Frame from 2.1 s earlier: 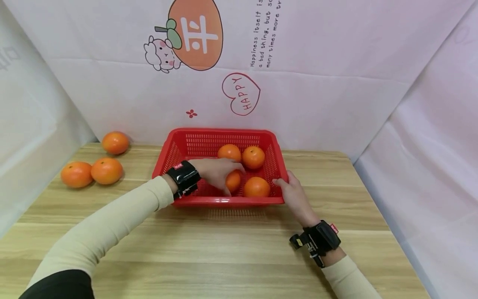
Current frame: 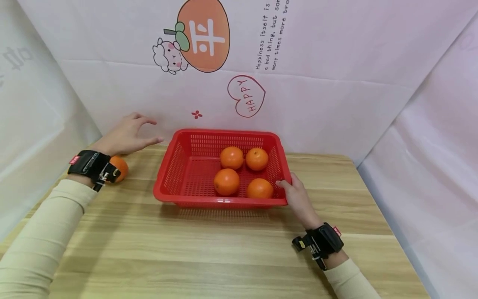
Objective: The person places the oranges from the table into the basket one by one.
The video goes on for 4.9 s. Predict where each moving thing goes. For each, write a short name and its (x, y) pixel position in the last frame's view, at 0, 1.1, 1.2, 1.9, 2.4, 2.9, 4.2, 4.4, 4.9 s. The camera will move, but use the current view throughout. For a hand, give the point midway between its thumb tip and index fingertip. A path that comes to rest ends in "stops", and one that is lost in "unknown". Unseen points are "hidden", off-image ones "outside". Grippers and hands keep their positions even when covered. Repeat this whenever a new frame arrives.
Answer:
orange: (114, 169) (114, 169) (114, 169) (119, 170) (122, 173) (129, 165) (166, 141) (178, 139) (199, 140)
left hand: (165, 132) (136, 153) (138, 155) (139, 167) (140, 175) (148, 166) (184, 144) (195, 144) (215, 145)

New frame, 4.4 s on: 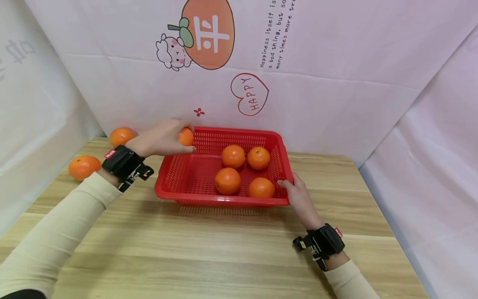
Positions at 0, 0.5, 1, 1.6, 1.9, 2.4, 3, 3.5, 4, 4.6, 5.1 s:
orange: (181, 137) (202, 138) (210, 143) (207, 151) (208, 155) (208, 156) (202, 161) (198, 164) stops
left hand: (198, 142) (218, 143) (226, 148) (224, 156) (223, 160) (223, 161) (224, 157) (222, 149) (215, 142) (186, 131) (146, 133)

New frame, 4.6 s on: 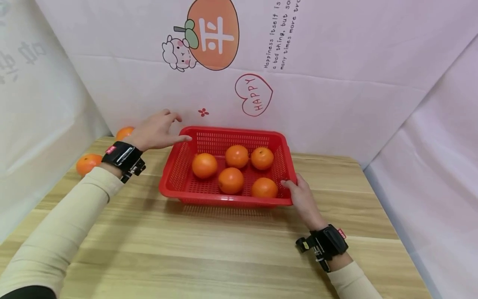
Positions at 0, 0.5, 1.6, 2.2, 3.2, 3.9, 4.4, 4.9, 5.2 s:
orange: (91, 166) (91, 166) (91, 166) (94, 165) (95, 164) (114, 151) (127, 147) (143, 143) (156, 142)
left hand: (191, 131) (151, 133) (115, 154) (114, 162) (110, 162) (129, 151) (142, 147) (159, 143) (173, 143)

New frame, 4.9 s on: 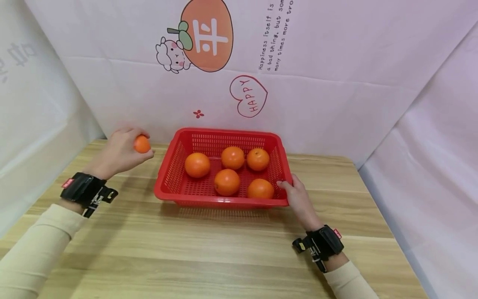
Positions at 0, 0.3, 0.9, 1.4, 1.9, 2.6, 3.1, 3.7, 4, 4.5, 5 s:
orange: (137, 145) (149, 144) (169, 147) (181, 146) (196, 148) (201, 166) (202, 171) (199, 179) (198, 180) (196, 183) (196, 184)
left hand: (154, 145) (167, 145) (187, 148) (199, 149) (213, 153) (218, 174) (218, 182) (217, 187) (217, 187) (217, 184) (216, 173)

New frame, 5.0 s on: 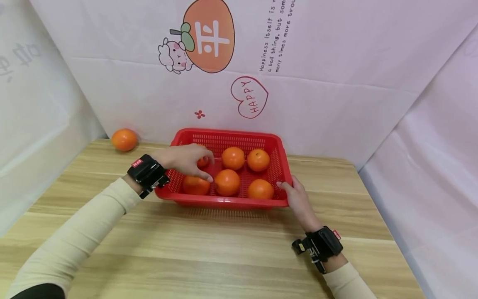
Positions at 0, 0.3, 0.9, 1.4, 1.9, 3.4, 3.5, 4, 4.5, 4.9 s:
orange: (124, 140) (124, 140) (124, 140) (124, 140) (124, 140) (127, 145) (127, 144) (145, 136) (156, 133) (169, 134)
left hand: (217, 173) (211, 159) (186, 136) (150, 135) (136, 139) (140, 149) (141, 148) (161, 140) (173, 137) (186, 138)

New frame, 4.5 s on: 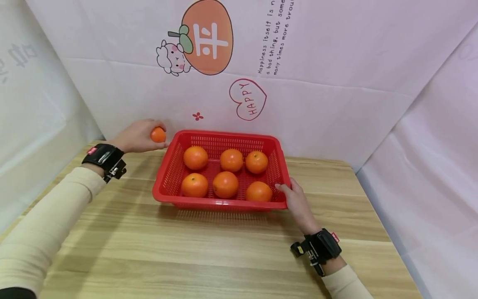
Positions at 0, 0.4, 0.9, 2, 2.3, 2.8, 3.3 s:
orange: (154, 135) (167, 136) (194, 140) (213, 167) (214, 169) (215, 171) (214, 174)
left hand: (171, 139) (184, 140) (210, 146) (228, 174) (228, 178) (226, 180) (227, 185)

